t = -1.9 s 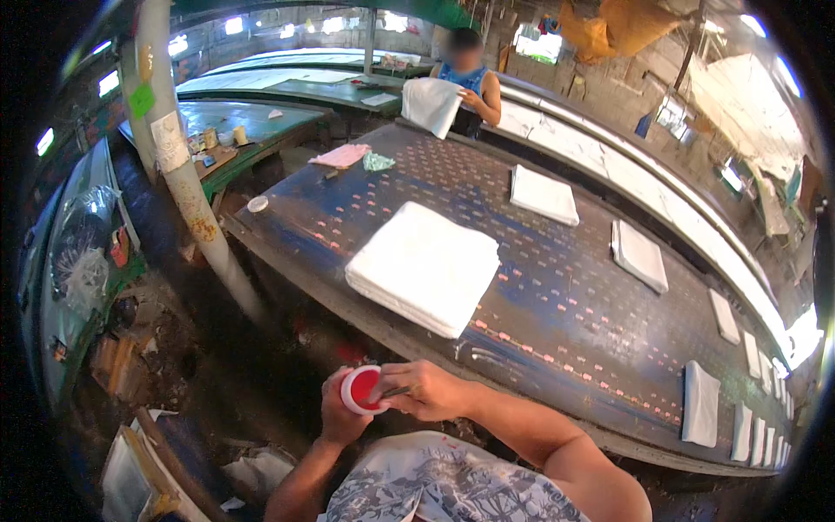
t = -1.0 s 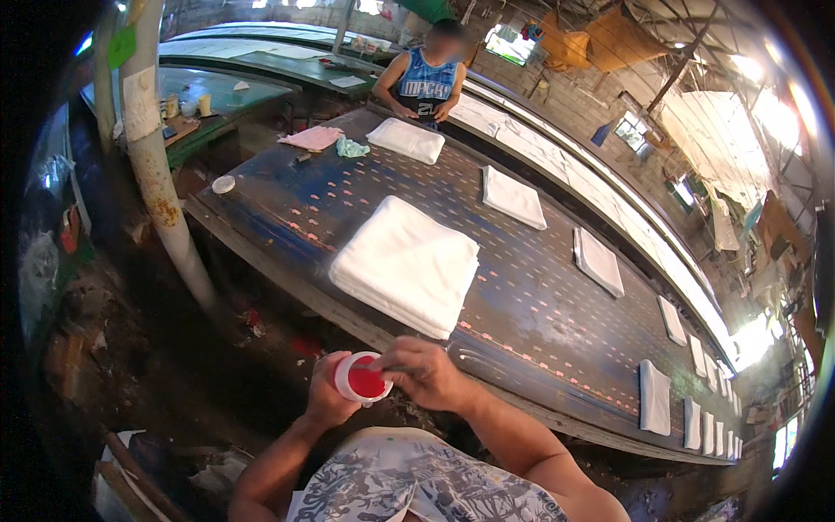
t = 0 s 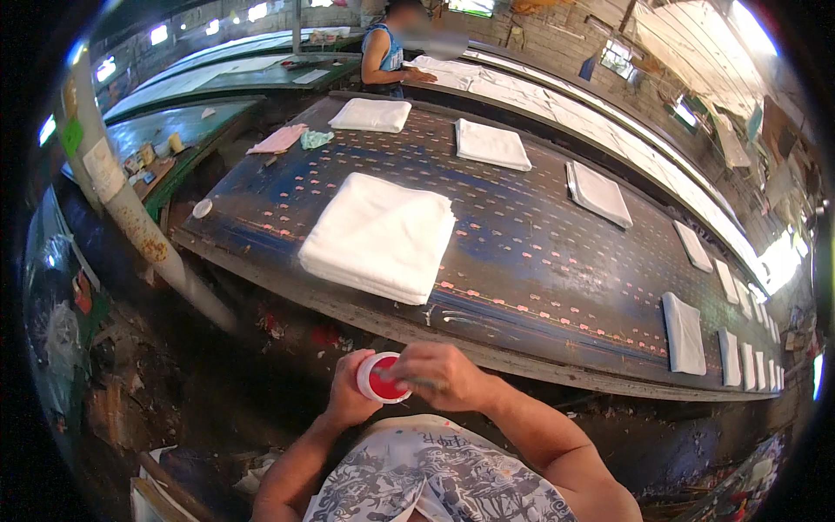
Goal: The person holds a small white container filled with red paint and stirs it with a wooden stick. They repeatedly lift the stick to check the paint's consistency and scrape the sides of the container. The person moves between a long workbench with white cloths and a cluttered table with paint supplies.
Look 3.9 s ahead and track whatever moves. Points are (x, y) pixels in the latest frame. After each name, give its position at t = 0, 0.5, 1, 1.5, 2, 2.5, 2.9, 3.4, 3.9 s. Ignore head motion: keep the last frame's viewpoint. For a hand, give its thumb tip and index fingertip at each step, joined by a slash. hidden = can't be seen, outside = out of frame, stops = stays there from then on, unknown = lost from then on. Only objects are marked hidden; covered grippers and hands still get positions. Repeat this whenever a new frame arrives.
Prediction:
small white container of red paint: (382, 377) (450, 371) (432, 375) (413, 364) (376, 350) (380, 359) (390, 371) (430, 370) (440, 371)
wooden stirring stick: (411, 380) (496, 366) (484, 378) (455, 345) (440, 372) (440, 372) (462, 395) (503, 370) (528, 369)
left hand: (392, 394)/(371, 355) (455, 387)/(438, 352) (437, 391)/(409, 364) (413, 378)/(389, 350) (386, 361)/(347, 328) (387, 371)/(353, 334) (399, 386)/(368, 348) (436, 383)/(414, 343) (439, 383)/(428, 338)
right hand: (407, 387)/(398, 377) (491, 381)/(489, 373) (477, 380)/(466, 376) (450, 352)/(446, 346) (431, 387)/(431, 375) (430, 388)/(426, 378) (453, 399)/(445, 392) (490, 381)/(488, 371) (516, 383)/(513, 375)

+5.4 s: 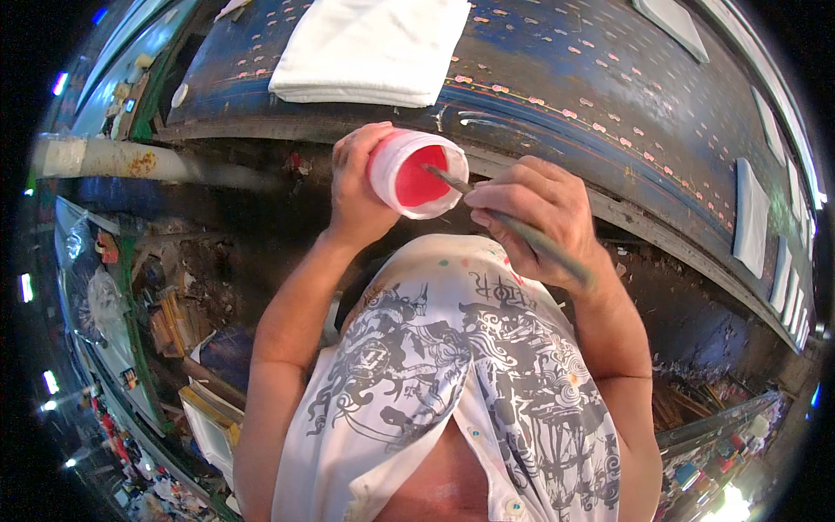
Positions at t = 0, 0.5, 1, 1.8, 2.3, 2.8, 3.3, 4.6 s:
small white container of red paint: (417, 174) (441, 176) (457, 173) (448, 177) (398, 189) (353, 225) (363, 222) (565, 235)
wooden stirring stick: (501, 217) (581, 178) (554, 220) (508, 223) (468, 209) (399, 230) (387, 251) (637, 310)
left hand: (421, 185)/(392, 128) (443, 192)/(417, 137) (460, 185)/(437, 125) (455, 205)/(436, 139) (406, 210)/(382, 150) (363, 242)/(329, 188) (370, 239)/(342, 191) (555, 249)/(573, 195)
right hand: (478, 218)/(472, 199) (654, 174)/(643, 162) (525, 220)/(530, 202) (486, 222)/(478, 194) (444, 223)/(436, 205) (379, 255)/(363, 241) (375, 258)/(362, 245) (624, 313)/(629, 301)

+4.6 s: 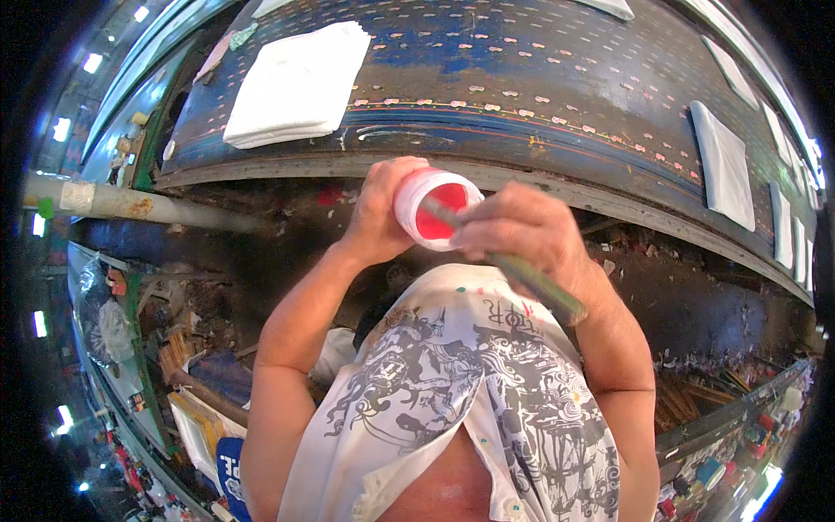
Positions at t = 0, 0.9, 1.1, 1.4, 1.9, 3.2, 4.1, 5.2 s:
small white container of red paint: (437, 207) (443, 185) (431, 187) (411, 185) (392, 195) (424, 184) (453, 199) (442, 201)
wooden stirring stick: (496, 256) (507, 228) (504, 222) (486, 217) (457, 231) (554, 178) (487, 225) (482, 229)
left hand: (438, 227)/(425, 165) (438, 207)/(438, 139) (428, 209)/(425, 139) (422, 202)/(401, 141) (405, 216)/(375, 152) (435, 214)/(408, 155) (456, 210)/(443, 161) (446, 225)/(430, 164)
right hand: (479, 262)/(475, 246) (492, 235)/(476, 208) (489, 235)/(479, 208) (463, 221)/(459, 200) (432, 236)/(427, 215) (657, 174)/(644, 156) (472, 228)/(456, 213) (452, 237)/(441, 221)

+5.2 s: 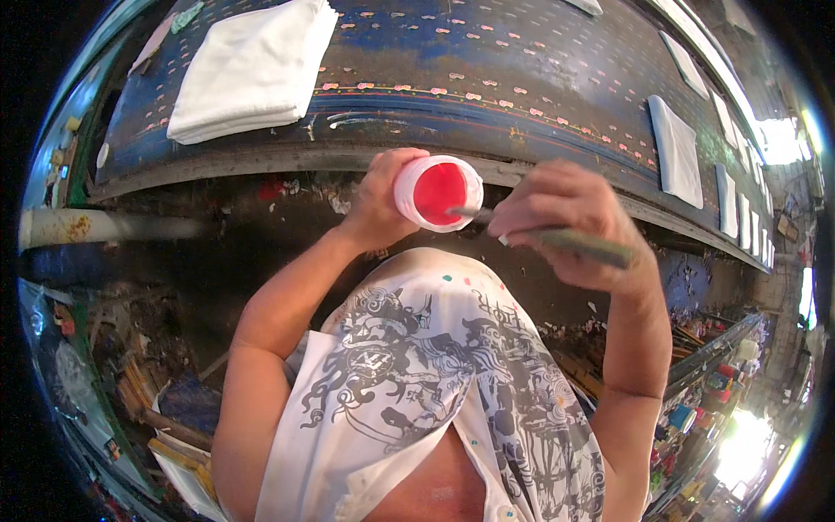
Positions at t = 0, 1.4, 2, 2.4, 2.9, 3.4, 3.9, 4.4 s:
small white container of red paint: (438, 192) (447, 158) (448, 162) (434, 148) (424, 142) (424, 146) (440, 170) (458, 194)
wooden stirring stick: (532, 232) (525, 227) (525, 222) (548, 180) (558, 174) (569, 179) (514, 222) (550, 234)
left hand: (440, 215)/(428, 153) (440, 177)/(433, 112) (442, 172)/(432, 116) (431, 169)/(412, 107) (431, 167)/(404, 111) (425, 162)/(405, 109) (436, 178)/(421, 127) (446, 206)/(436, 151)
right hand: (498, 240)/(490, 225) (518, 226)/(503, 205) (518, 228)/(514, 205) (573, 181)/(565, 171) (637, 202)/(635, 186) (637, 202)/(638, 185) (494, 222)/(493, 207) (530, 244)/(528, 228)

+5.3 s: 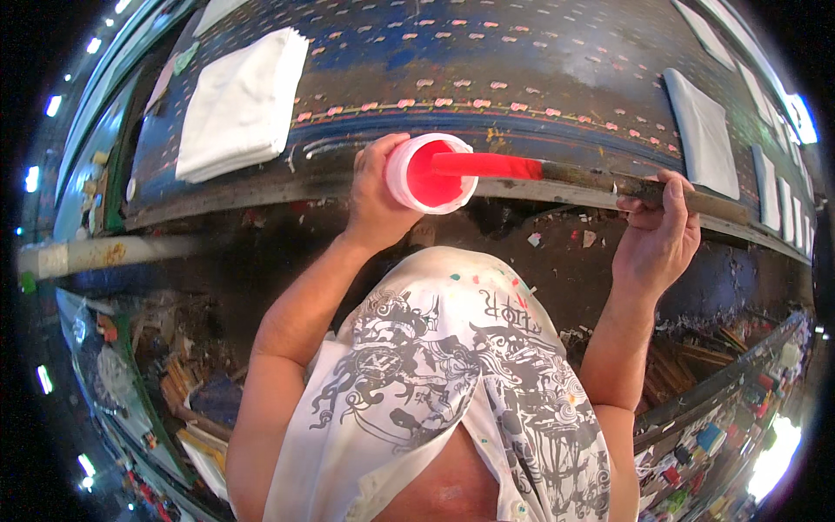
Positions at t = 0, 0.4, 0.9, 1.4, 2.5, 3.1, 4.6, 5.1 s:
small white container of red paint: (432, 172) (449, 128) (432, 108) (432, 108) (432, 108) (441, 119) (486, 145) (483, 167)
wooden stirring stick: (582, 179) (573, 148) (551, 132) (570, 147) (547, 138) (479, 121) (543, 157) (563, 159)
left hand: (435, 195)/(406, 137) (455, 160)/(441, 104) (436, 174)/(411, 91) (446, 172)/(451, 112) (314, 86)/(386, 74) (409, 132)/(415, 128) (485, 168)/(471, 89) (484, 206)/(462, 113)
right hand: (674, 185)/(662, 172) (653, 157)/(642, 145) (614, 132)/(605, 124) (641, 155)/(633, 141) (591, 140)/(589, 129) (462, 120)/(460, 102) (506, 150)/(494, 132) (556, 237)/(588, 206)

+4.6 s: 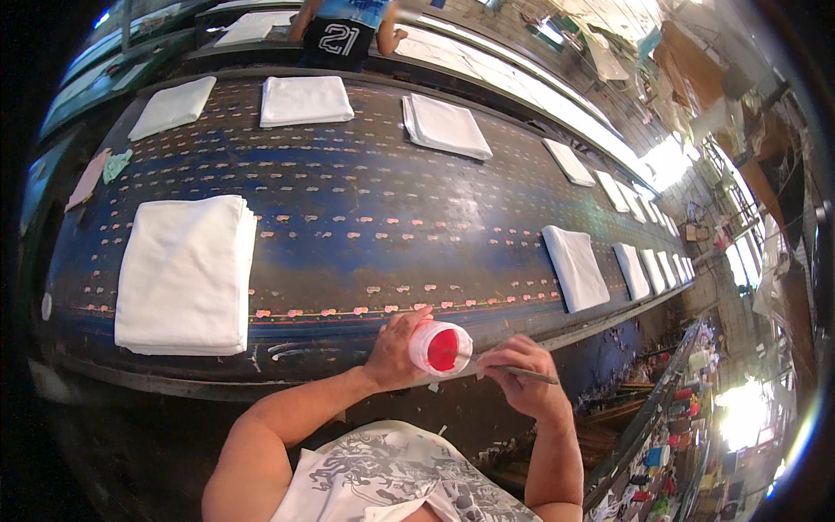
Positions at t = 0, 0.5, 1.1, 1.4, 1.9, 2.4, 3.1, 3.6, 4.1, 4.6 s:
small white container of red paint: (440, 348) (438, 365) (454, 388) (532, 368) (590, 347) (609, 332) (656, 341) (670, 335) (673, 328) (679, 323)
wooden stirring stick: (509, 369) (495, 348) (490, 331) (568, 329) (615, 323) (628, 313) (691, 340) (701, 327) (702, 324) (704, 320)
left hand: (438, 364)/(430, 308) (440, 392)/(424, 329) (465, 411)/(460, 371) (533, 396)/(540, 347) (587, 368)/(592, 322) (608, 350)/(609, 310) (648, 350)/(663, 323) (665, 343)/(675, 321) (670, 335)/(676, 316) (677, 329)/(681, 311)
right hand: (480, 366)/(476, 359) (504, 402)/(523, 378) (581, 450)/(590, 444) (628, 442)/(633, 455) (733, 393)/(724, 402) (700, 367)/(700, 375) (702, 349)/(698, 338) (707, 330)/(697, 328) (707, 329)/(698, 325) (709, 322)/(700, 322)

